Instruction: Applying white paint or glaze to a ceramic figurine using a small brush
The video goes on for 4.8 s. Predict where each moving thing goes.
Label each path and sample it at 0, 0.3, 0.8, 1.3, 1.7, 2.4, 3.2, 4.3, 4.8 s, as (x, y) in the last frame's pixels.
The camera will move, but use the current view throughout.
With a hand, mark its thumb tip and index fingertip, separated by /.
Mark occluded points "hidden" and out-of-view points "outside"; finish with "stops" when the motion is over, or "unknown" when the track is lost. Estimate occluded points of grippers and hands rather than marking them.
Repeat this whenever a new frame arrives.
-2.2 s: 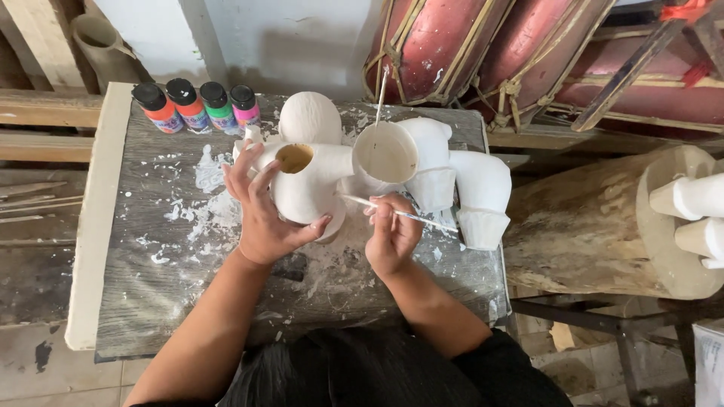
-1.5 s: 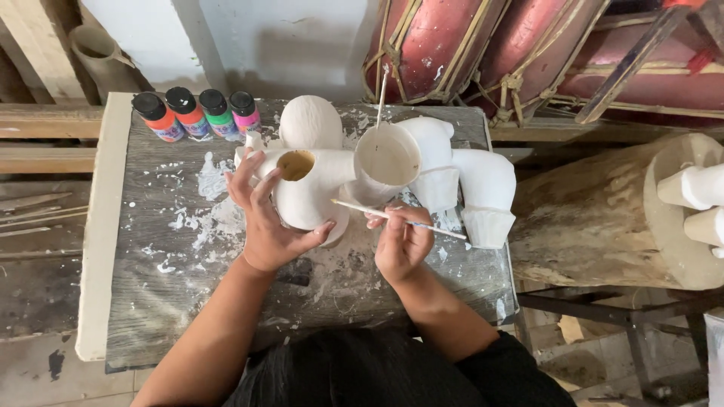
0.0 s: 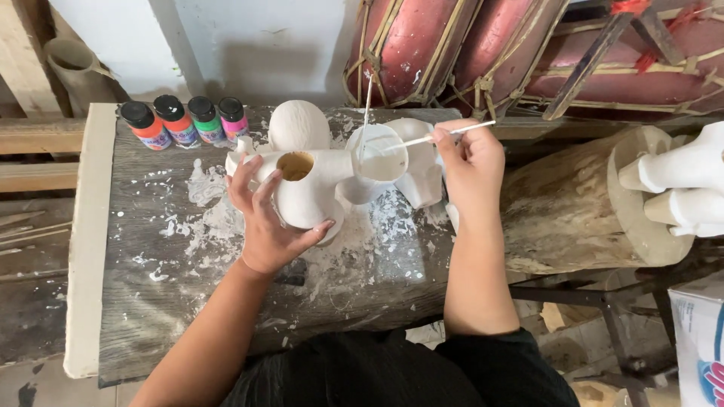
small white paintbrush: (436, 137) (412, 152) (388, 200) (378, 233) (390, 230) (391, 223) (390, 224) (393, 215) (406, 209)
left hand: (333, 219)/(280, 172) (335, 223)/(281, 173) (336, 218)/(282, 169) (336, 216)/(283, 168) (336, 214)/(283, 168) (335, 212)/(281, 166) (338, 214)/(281, 167) (337, 214)/(282, 167) (327, 250)/(288, 171)
right hand: (437, 132)/(435, 129) (404, 155)/(401, 151) (409, 198)/(404, 195) (391, 240)/(392, 231) (400, 233)/(405, 226) (400, 226)/(404, 221) (400, 228)/(402, 223) (405, 220)/(405, 212) (425, 216)/(423, 207)

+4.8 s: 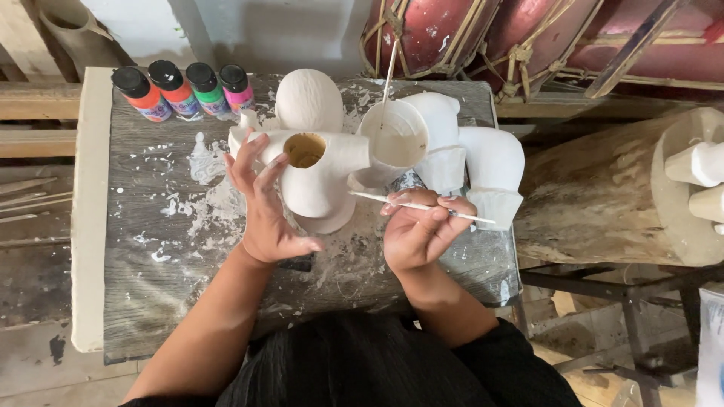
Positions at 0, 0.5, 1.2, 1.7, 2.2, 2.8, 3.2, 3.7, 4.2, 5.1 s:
small white paintbrush: (421, 207) (384, 231) (377, 207) (372, 190) (383, 190) (378, 237) (400, 223) (384, 237) (393, 217) (404, 203)
left hand: (329, 249)/(288, 158) (299, 203)/(278, 152) stops
right hand: (442, 216)/(440, 205) (379, 235)/(391, 228) (366, 211)/(384, 200) (365, 191)/(379, 183) (377, 187)/(392, 182) (355, 228)/(373, 231) (390, 216)/(401, 222) (370, 229)/(380, 234) (382, 209)/(392, 213) (393, 189)/(400, 195)

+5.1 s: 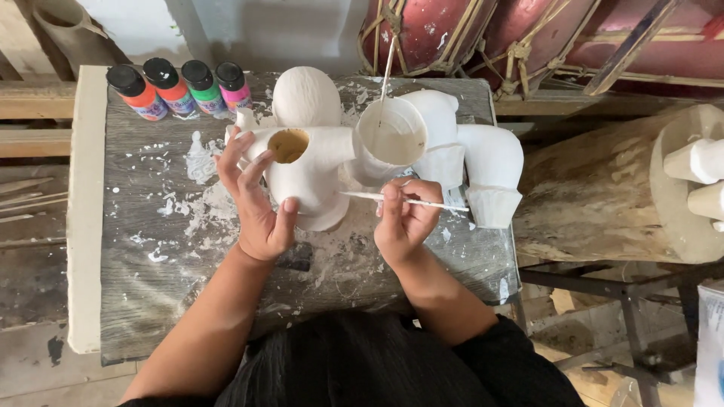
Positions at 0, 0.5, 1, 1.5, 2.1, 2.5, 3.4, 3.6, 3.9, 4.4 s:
small white paintbrush: (404, 201) (384, 223) (392, 216) (395, 213) (407, 203) (450, 171) (447, 104) (428, 113) (418, 117) (411, 118)
right hand: (393, 188)/(400, 194) (372, 210)/(377, 213) (379, 205)/(387, 210) (383, 202)/(389, 205) (402, 194)/(408, 195) (475, 177)/(467, 171) (446, 98)/(441, 107) (426, 112)/(424, 111) (411, 116)/(406, 115) (403, 122)/(398, 122)

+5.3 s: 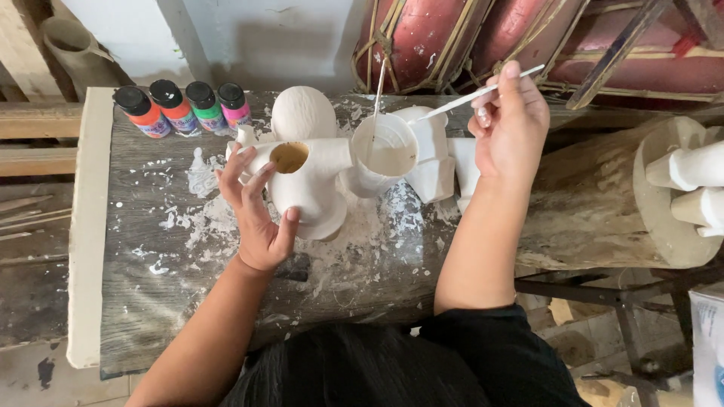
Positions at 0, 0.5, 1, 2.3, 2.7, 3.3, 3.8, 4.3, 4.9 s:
small white paintbrush: (475, 95) (458, 139) (376, 199) (383, 246) (370, 252) (388, 242) (390, 238) stops
right hand: (512, 66)/(493, 86) (499, 137)/(480, 123) (388, 204)/(371, 194) (360, 232)/(357, 239) (351, 242)/(349, 247) (367, 227)/(362, 235) (370, 223)/(363, 231) stops

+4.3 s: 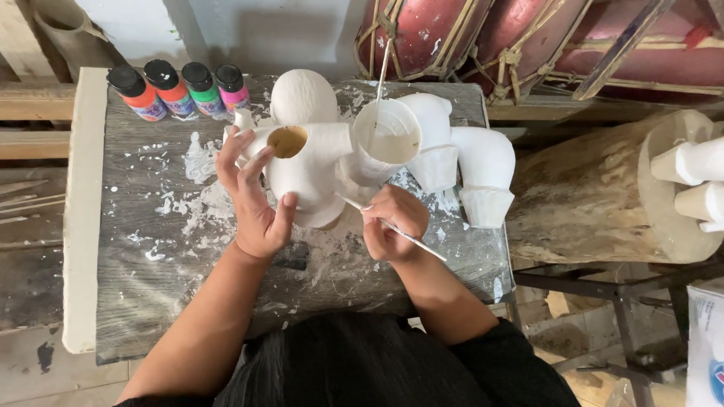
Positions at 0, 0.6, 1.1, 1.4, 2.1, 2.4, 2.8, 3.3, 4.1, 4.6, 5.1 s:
small white paintbrush: (390, 226) (389, 223) (402, 184) (383, 226) (382, 232) (392, 221) (392, 221) (392, 217) (391, 214) (398, 212) (384, 224)
right hand: (371, 210)/(365, 220) (369, 208)/(361, 217) (390, 186)/(388, 182) (349, 228)/(355, 231) (356, 223)/(358, 229) (364, 211)/(366, 219) (366, 211)/(366, 218) (367, 209)/(365, 216) (366, 206)/(364, 217) (374, 202)/(372, 215) (358, 213)/(361, 223)

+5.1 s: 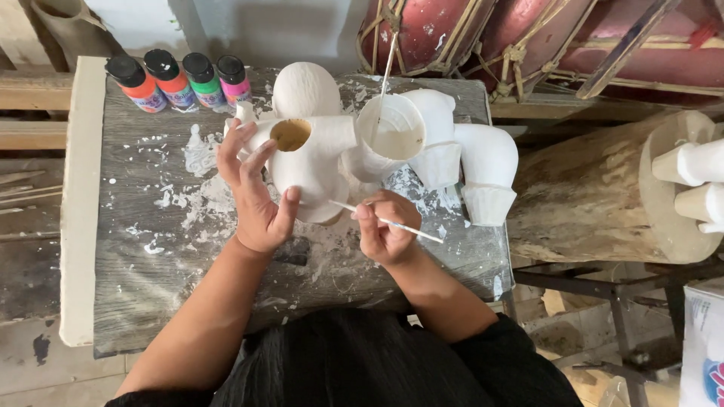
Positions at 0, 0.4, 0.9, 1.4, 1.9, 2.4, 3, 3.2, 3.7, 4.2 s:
small white paintbrush: (386, 222) (385, 224) (386, 222) (400, 207) (398, 197) (369, 222) (380, 215) (395, 210) (401, 203) (394, 212)
right hand: (360, 210)/(363, 220) (362, 213)/(362, 221) (362, 213)/(362, 219) (379, 199)/(372, 205) (382, 193)/(373, 201) (342, 216)/(342, 220) (354, 208)/(353, 215) (373, 203)/(368, 210) (378, 197)/(371, 202) (367, 207)/(364, 213)

